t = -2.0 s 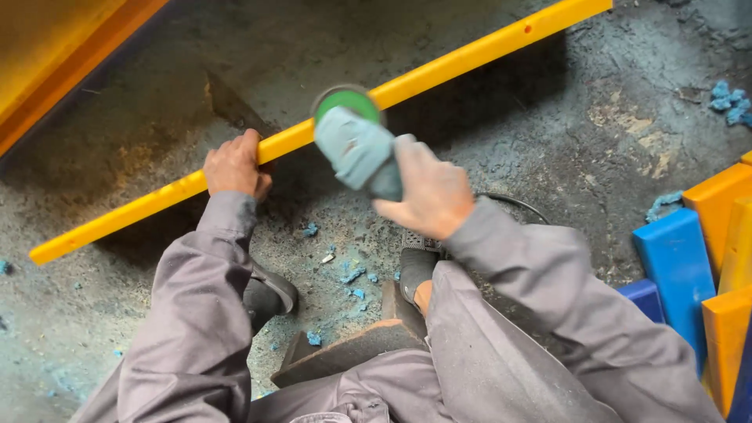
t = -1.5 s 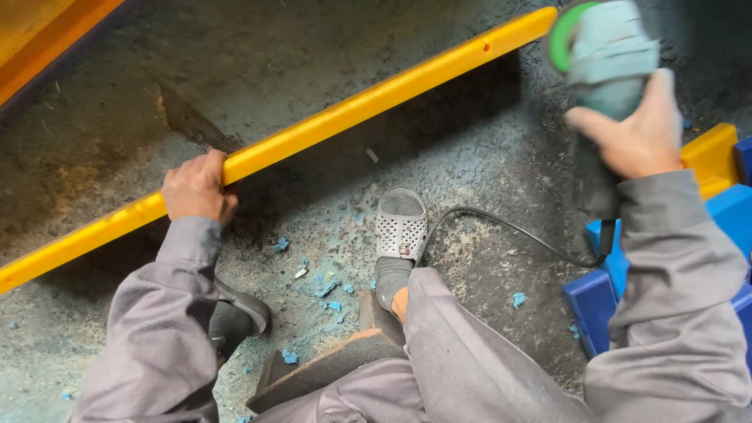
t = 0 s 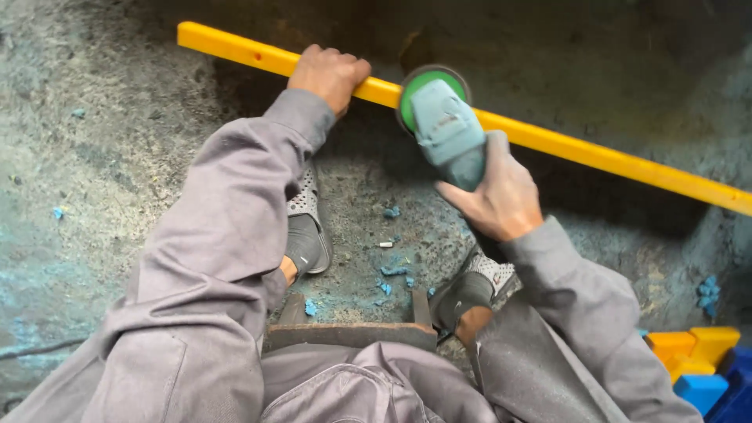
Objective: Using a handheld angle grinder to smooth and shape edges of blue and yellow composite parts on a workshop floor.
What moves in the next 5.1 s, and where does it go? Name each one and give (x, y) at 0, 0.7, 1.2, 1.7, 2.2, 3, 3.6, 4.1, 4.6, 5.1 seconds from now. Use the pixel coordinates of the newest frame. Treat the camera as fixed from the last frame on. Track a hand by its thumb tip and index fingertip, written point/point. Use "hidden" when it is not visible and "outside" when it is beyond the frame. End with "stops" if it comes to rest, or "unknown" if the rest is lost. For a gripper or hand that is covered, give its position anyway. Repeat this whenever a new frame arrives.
angle grinder with green disc: (452, 143) (722, 302) (648, 256) (465, 171) (283, 130) (337, 147) (429, 168) (311, 119) (570, 197) (364, 127)
long yellow composite bar: (482, 121) (510, 113) (543, 140) (484, 130) (425, 127) (419, 125) (421, 117) (435, 118) (447, 108) (461, 108)
left hand: (351, 79)/(356, 80) (330, 89)/(357, 49) (298, 93)/(305, 51) (281, 98)/(274, 63) (275, 94)/(270, 61) (267, 105)/(266, 66) (266, 95)/(261, 63) (266, 96)/(268, 60) (276, 87)/(266, 57) (279, 85)/(270, 54)
right hand: (449, 188)/(493, 150) (685, 301)/(736, 309) (620, 254)/(669, 251) (444, 195)/(488, 161) (278, 162)/(303, 116) (321, 177)/(352, 125) (404, 183)/(446, 146) (301, 157)/(335, 109) (539, 201)/(590, 187) (352, 164)/(392, 126)

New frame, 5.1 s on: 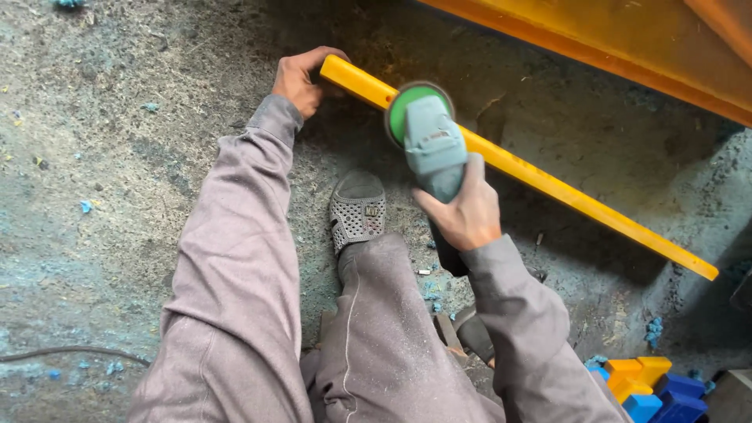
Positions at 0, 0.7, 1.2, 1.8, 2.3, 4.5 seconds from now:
angle grinder with green disc: (437, 162) (630, 300) outside outside outside hidden
long yellow composite bar: (517, 168) (534, 182) (530, 164) (574, 198) (629, 238) (716, 10)
left hand: (342, 93)/(347, 61) (353, 73)/(365, 43) (429, 125)/(441, 92) (472, 176)/(538, 139) (547, 210)/(613, 167) (652, 33)/outside
right hand: (417, 193)/(461, 168) (614, 295)/(640, 307) outside outside outside unknown

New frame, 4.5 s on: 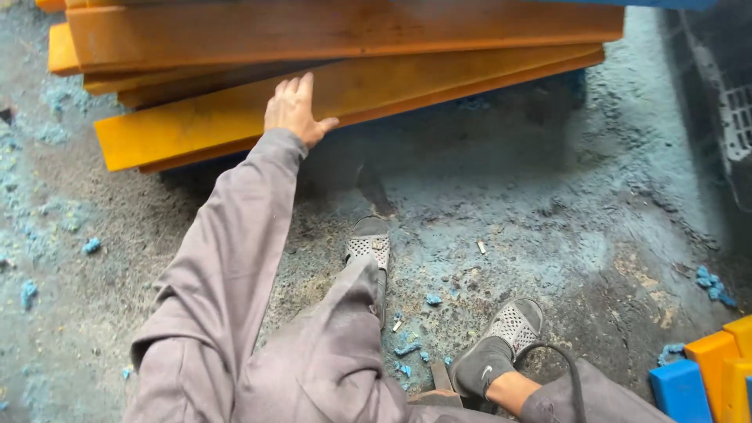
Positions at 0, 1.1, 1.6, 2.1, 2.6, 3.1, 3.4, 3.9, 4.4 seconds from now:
angle grinder with green disc: hidden hidden hidden hidden (728, 418) (625, 360) (621, 353) stops
long yellow composite bar: (347, 94) (439, 140) stops
long blue composite bar: (646, 4) (380, 53) (371, 194) (374, 195) (404, 206) (469, 264) (475, 265) (480, 265) (489, 268)
left hand: (335, 122)/(309, 74) (323, 68)/(329, 45) (315, 235)/(315, 180) (446, 225)/(454, 171) (417, 233)/(446, 181) (403, 276)/(432, 252) (397, 274)/(429, 256) (397, 274)/(429, 262) (387, 273)/(422, 263)

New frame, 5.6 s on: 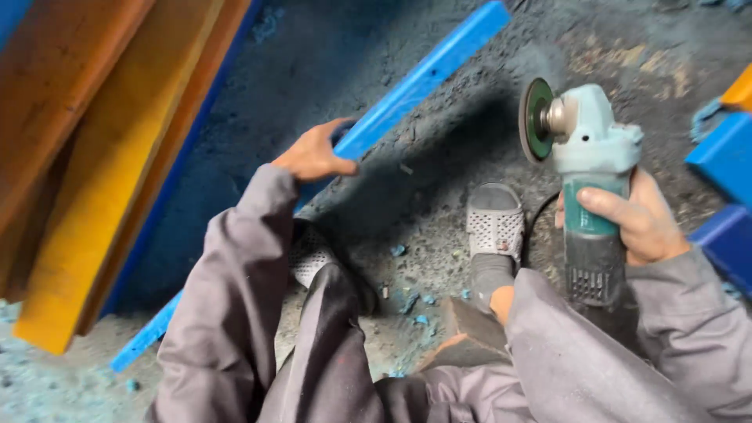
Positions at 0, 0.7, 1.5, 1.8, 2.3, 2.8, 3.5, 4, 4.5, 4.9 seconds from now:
angle grinder with green disc: (591, 182) (548, 162) (386, 168) (535, 64) (329, 178) (548, 22) (435, 99) (469, 93) (440, 96) (592, 27)
long blue composite bar: (335, 159) (300, 185) (280, 200) (263, 202) (275, 192) (271, 189) (291, 175) (297, 173) (288, 182) (283, 186)
left hand: (354, 171)/(358, 122) (301, 204)/(285, 185) (299, 200)/(287, 187) (297, 201)/(279, 185) (292, 199)/(277, 182) (291, 198)/(274, 184) (292, 187)/(280, 178) (296, 190)/(281, 179) (291, 195)/(271, 185) (291, 195)/(274, 189)
right hand: (583, 195)/(571, 163) (534, 192)/(539, 142) (393, 208)/(411, 156) (506, 104)/(561, 57) (348, 217)/(353, 162) (525, 64)/(587, 12) (436, 147)/(468, 87) (459, 143)/(505, 86) (447, 143)/(479, 84) (559, 65)/(628, 12)

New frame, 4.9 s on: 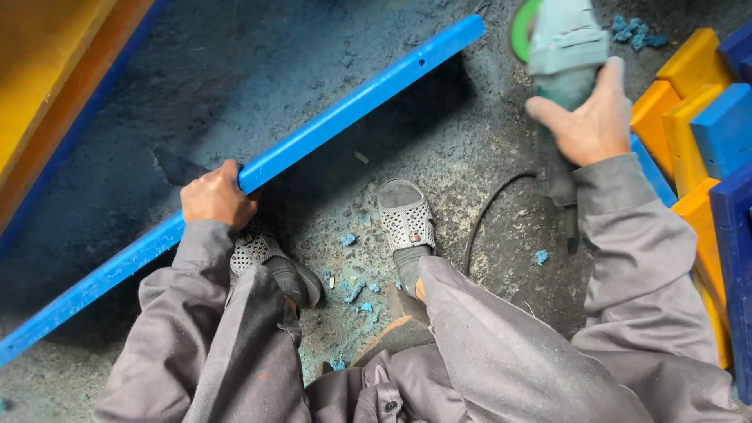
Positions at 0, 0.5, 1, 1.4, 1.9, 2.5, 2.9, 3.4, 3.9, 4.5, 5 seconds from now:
angle grinder with green disc: (564, 82) (566, 68) (571, 92) (608, 179) (622, 216) (602, 86) (420, 120) (242, 189) (432, 119) (494, 88) (275, 181)
long blue composite bar: (247, 179) (249, 181) (250, 185) (262, 178) (345, 121) (382, 93) (353, 93) (321, 116) (345, 101) (344, 103) (320, 111)
left hand: (255, 190)/(235, 181) (255, 189)/(236, 182) (259, 193)/(241, 182) (233, 212)/(224, 190) (344, 139)/(342, 119) (176, 193)/(161, 164) (166, 170)/(161, 166) (173, 166)/(174, 157) (178, 179)/(172, 167) (180, 200)/(164, 188) (172, 180)/(173, 172)
right hand: (535, 108)/(591, 77) (535, 93)/(593, 61) (540, 110)/(591, 81) (578, 190)/(623, 154) (603, 218)/(630, 197) (572, 112)/(625, 88) (408, 156)/(445, 109) (261, 222)/(259, 170) (424, 159)/(453, 110) (472, 122)/(515, 74) (294, 213)/(286, 159)

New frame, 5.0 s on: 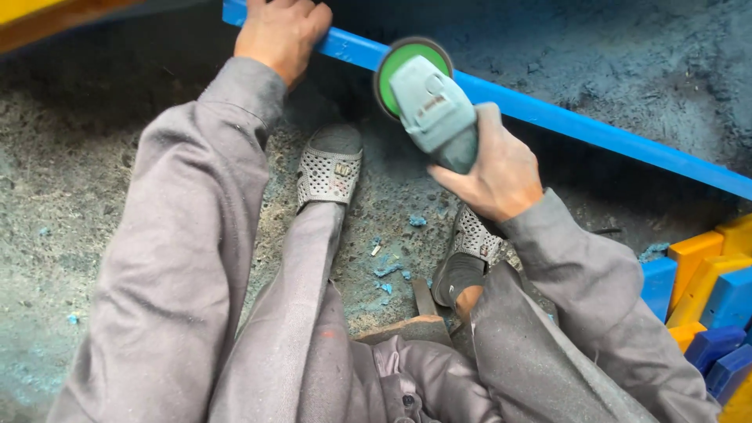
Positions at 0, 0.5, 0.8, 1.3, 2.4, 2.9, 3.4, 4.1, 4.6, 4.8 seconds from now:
angle grinder with green disc: (444, 129) (674, 235) (640, 200) (470, 148) (575, 193) (561, 209) (415, 155) (453, 168) (404, 142) (468, 162)
long blue composite bar: (493, 98) (497, 110) (501, 112) (474, 105) (462, 106) (455, 134) (431, 125) (414, 116) (418, 116) (410, 108)
left hand: (303, 33)/(313, 27) (305, 44)/(310, 43) (292, 78)/(303, 52) (298, 59)/(304, 57) (287, 65)/(296, 62) (271, 94)/(277, 63) (266, 93)/(273, 60) (264, 92)/(270, 61) (263, 94)/(267, 53) (275, 86)/(269, 60)
right hand: (433, 169)/(474, 121) (636, 242)/(688, 242) (604, 211)/(662, 202) (450, 183)/(490, 143) (544, 211)/(594, 192) (536, 242)/(586, 205) (396, 183)/(430, 145) (428, 186)/(461, 148) (385, 165)/(411, 122) (444, 177)/(479, 140)

